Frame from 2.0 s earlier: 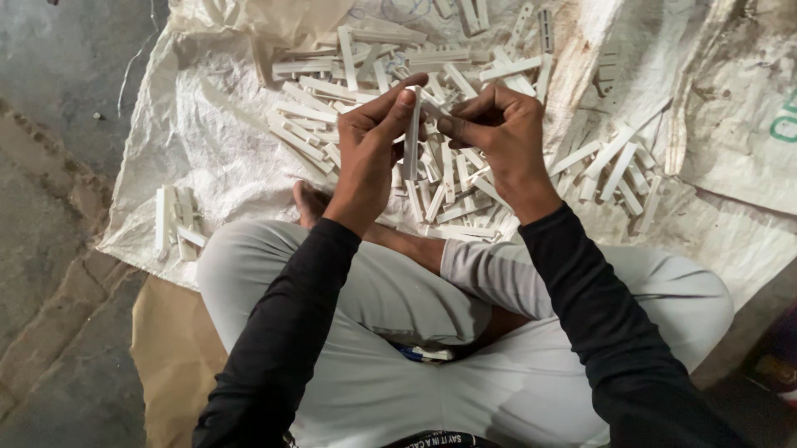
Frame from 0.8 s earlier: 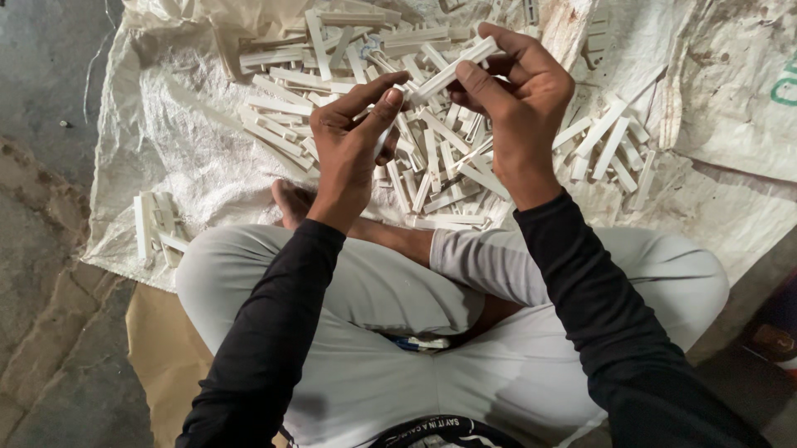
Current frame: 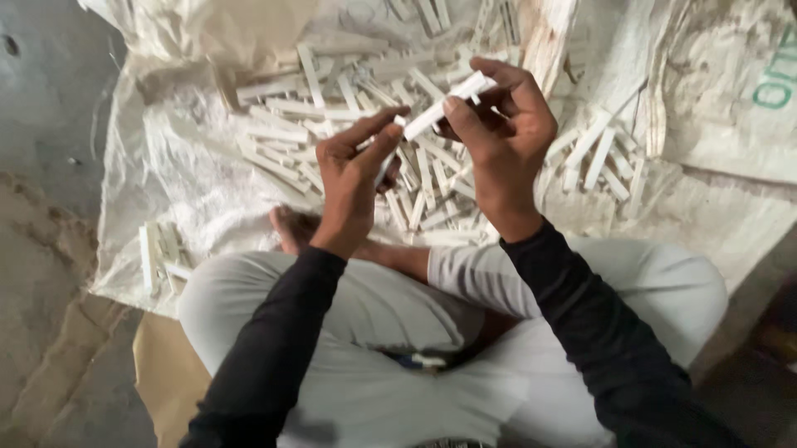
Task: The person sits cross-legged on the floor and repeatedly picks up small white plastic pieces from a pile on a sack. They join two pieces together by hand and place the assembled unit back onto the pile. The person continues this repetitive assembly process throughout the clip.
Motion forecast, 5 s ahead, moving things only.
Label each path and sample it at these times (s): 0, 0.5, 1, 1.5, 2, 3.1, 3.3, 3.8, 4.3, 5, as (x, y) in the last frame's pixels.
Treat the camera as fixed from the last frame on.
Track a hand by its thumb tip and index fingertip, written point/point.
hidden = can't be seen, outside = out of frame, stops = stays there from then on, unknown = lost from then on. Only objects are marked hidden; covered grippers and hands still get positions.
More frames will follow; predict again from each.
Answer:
white plastic channel strip: (389, 152) (403, 165) (378, 159) (386, 161) (388, 162) (407, 134) (394, 144) (382, 161) (384, 167) (393, 165)
white plastic strip with pegs: (445, 106) (476, 106) (456, 104) (449, 105) (451, 110) (431, 111) (411, 137) (391, 155) (390, 166) (399, 164)
left hand: (398, 138)/(405, 118) (407, 120)/(411, 93) (379, 126)/(388, 109) (389, 133)/(399, 115) (392, 135)/(403, 118) (395, 139)/(401, 120) (383, 143)/(396, 122) (373, 135)/(400, 125) (378, 136)/(406, 144) (392, 144)/(418, 125)
right hand: (455, 108)/(472, 75) (479, 75)/(495, 53) (469, 96)/(485, 73) (461, 98)/(481, 86) (464, 102)/(487, 89) (435, 132)/(445, 102) (405, 147)/(418, 135) (395, 157)/(397, 131) (392, 161)/(406, 150) (398, 157)/(412, 121)

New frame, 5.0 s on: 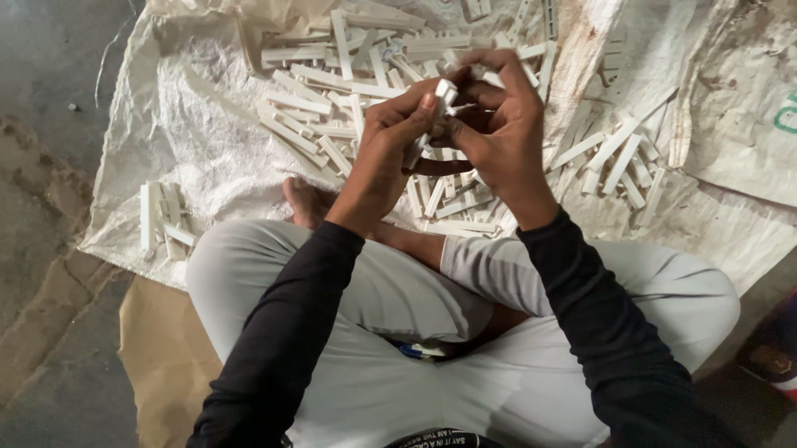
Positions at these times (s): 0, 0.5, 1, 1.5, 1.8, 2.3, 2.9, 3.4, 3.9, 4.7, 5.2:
white plastic channel strip: (427, 122) (439, 118) (454, 103) (461, 104) (462, 95) (472, 81) (462, 82) (458, 81) (454, 71) (272, 77) (107, 244)
white plastic strip with pegs: (433, 122) (446, 119) (460, 105) (466, 106) (467, 100) (475, 89) (465, 90) (461, 89) (457, 80) (273, 86) (107, 245)
left hand: (428, 99)/(454, 81) (435, 102)/(423, 55) (455, 113)/(454, 82) (454, 115)/(447, 90) (462, 114)/(443, 70) (429, 104)/(437, 81) (417, 97)/(424, 74) (424, 101)/(424, 72) (405, 92)/(404, 60) (211, 100)/(186, 65) (54, 248)/(59, 237)
right hand: (437, 113)/(459, 74) (443, 112)/(445, 63) (451, 105)/(456, 61) (448, 108)/(453, 85) (460, 98)/(469, 59) (472, 87)/(483, 54) (460, 98)/(466, 65) (487, 84)/(479, 60) (499, 78)/(489, 70) (443, 113)/(446, 82) (413, 159)/(401, 124)

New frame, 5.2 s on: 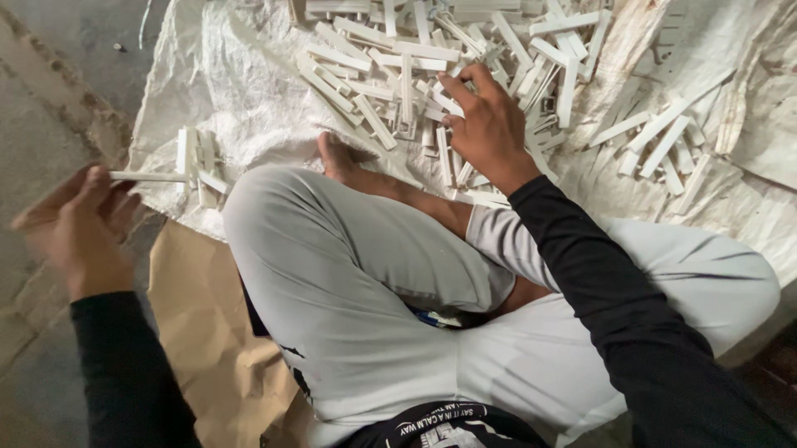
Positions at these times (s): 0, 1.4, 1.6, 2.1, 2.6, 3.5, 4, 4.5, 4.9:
white plastic channel strip: (147, 177) (228, 144) stops
white plastic strip with pegs: (147, 178) (227, 147) stops
white plastic strip with pegs: hidden (561, 21) (576, 26) outside (644, 32) (590, 50) (567, 53) (565, 49) (562, 43)
white plastic channel strip: hidden hidden hidden hidden (472, 47) (455, 33) (462, 43) (493, 52) (478, 46)
left hand: (100, 173)/(104, 164) (432, 50)/(430, 24) (415, 85)/(427, 80) (417, 82)/(423, 80) (486, 21)/(475, 17) outside (471, 10)/outside (509, 34)/(522, 20) (500, 18)/(508, 6)
right hand: (448, 119)/(440, 82) (580, 30)/(590, 18) (589, 37)/(596, 19) outside outside (594, 4)/outside (585, 13)/(530, 34) (574, 26)/(569, 19) (587, 21)/(591, 12)

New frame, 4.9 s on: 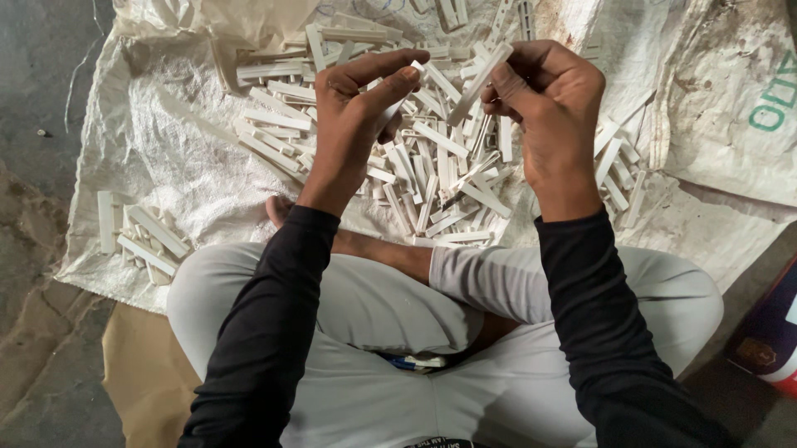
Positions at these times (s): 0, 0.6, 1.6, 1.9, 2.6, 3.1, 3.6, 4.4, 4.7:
white plastic strip with pegs: (481, 83) (488, 63) (470, 80) (440, 101) (479, 75) (481, 75) (451, 94) (444, 96) (444, 97)
white plastic channel strip: (398, 97) (403, 107) (410, 117) (414, 119) (410, 116) (417, 115) (422, 116) (436, 94) (439, 97)
left hand: (413, 71)/(422, 55) (414, 78)/(434, 64) (393, 70)/(440, 74) (385, 75)/(437, 73) (378, 65)/(429, 69) (400, 83)/(435, 71) (410, 89)/(436, 76) (430, 97)/(446, 82) (432, 101)/(443, 83)
right hand: (499, 62)/(502, 52) (523, 49)/(533, 28) (504, 65)/(513, 53) (459, 90)/(464, 77) (511, 61)/(524, 58) (512, 62)/(525, 59) (455, 89)/(462, 82) (442, 104)/(453, 91) (441, 103)/(458, 92)

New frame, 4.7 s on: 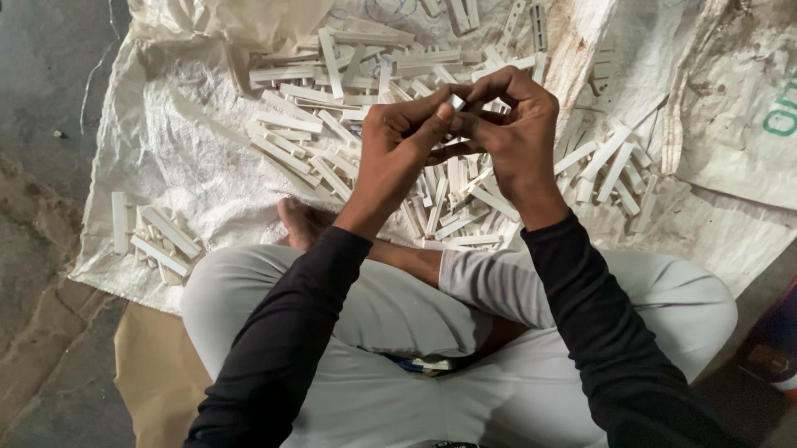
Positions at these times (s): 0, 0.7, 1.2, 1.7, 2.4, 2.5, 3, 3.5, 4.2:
white plastic strip with pegs: (457, 103) (385, 113) (44, 270) (106, 269) (133, 279) stops
white plastic channel strip: (452, 103) (382, 111) (40, 268) (106, 267) (134, 278) stops
white plastic strip with pegs: hidden hidden hidden (446, 126) (456, 124) (465, 121) (459, 114) (485, 99) (486, 84)
white plastic channel strip: hidden hidden hidden hidden hidden hidden hidden (408, 131) (416, 113)
left hand: (445, 107)/(456, 89) (392, 80)/(402, 53) (36, 237)/(25, 206) (110, 258)/(82, 238) (392, 130)/(396, 113) (392, 130)/(392, 115) (392, 145)/(393, 131) (418, 107)/(399, 84) (424, 98)/(433, 81)
right hand: (453, 109)/(471, 99) (451, 109)/(452, 74) (436, 155)/(437, 137) (438, 126)/(450, 101) (459, 108)/(473, 85) (472, 102)/(480, 76) (476, 102)/(480, 85) (506, 88)/(518, 60) (516, 78)/(526, 60)

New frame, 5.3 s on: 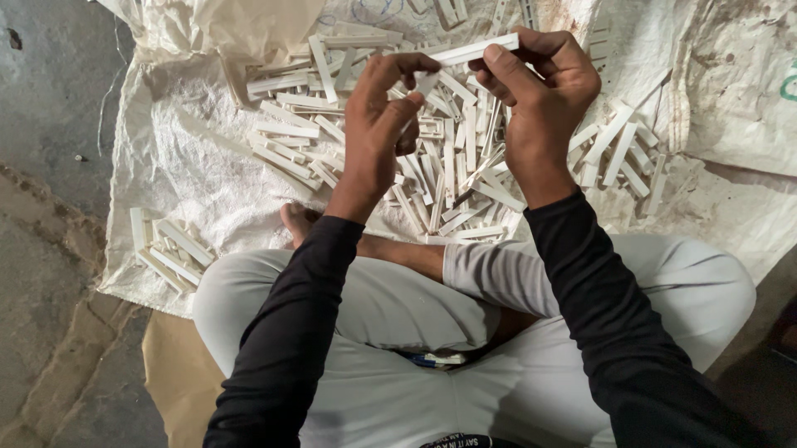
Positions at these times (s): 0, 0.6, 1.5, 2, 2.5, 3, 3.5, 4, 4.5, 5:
white plastic strip with pegs: (471, 52) (483, 55) (446, 90) (425, 109) (424, 112) (421, 126) (426, 117) (456, 69) (441, 67) (419, 72)
white plastic channel strip: (415, 100) (400, 105) (419, 113) (415, 116) (418, 114) (418, 122) (422, 114) (455, 67) (441, 65) (419, 66)
left hand: (412, 93)/(427, 65) (394, 84)/(419, 61) (412, 99)/(434, 79) (406, 98)/(428, 78) (420, 94)/(434, 84) (413, 104)/(432, 106) (416, 113)/(427, 113) (403, 88)/(403, 69) (404, 83)/(402, 64) (378, 71)/(375, 44)
right hand: (501, 49)/(512, 41) (511, 48)/(521, 42) (460, 84)/(463, 72) (434, 104)/(438, 90) (430, 108)/(442, 88) (443, 114)/(443, 84) (439, 102)/(442, 93) (497, 48)/(495, 41) (482, 57)/(481, 51) (462, 73)/(463, 68)

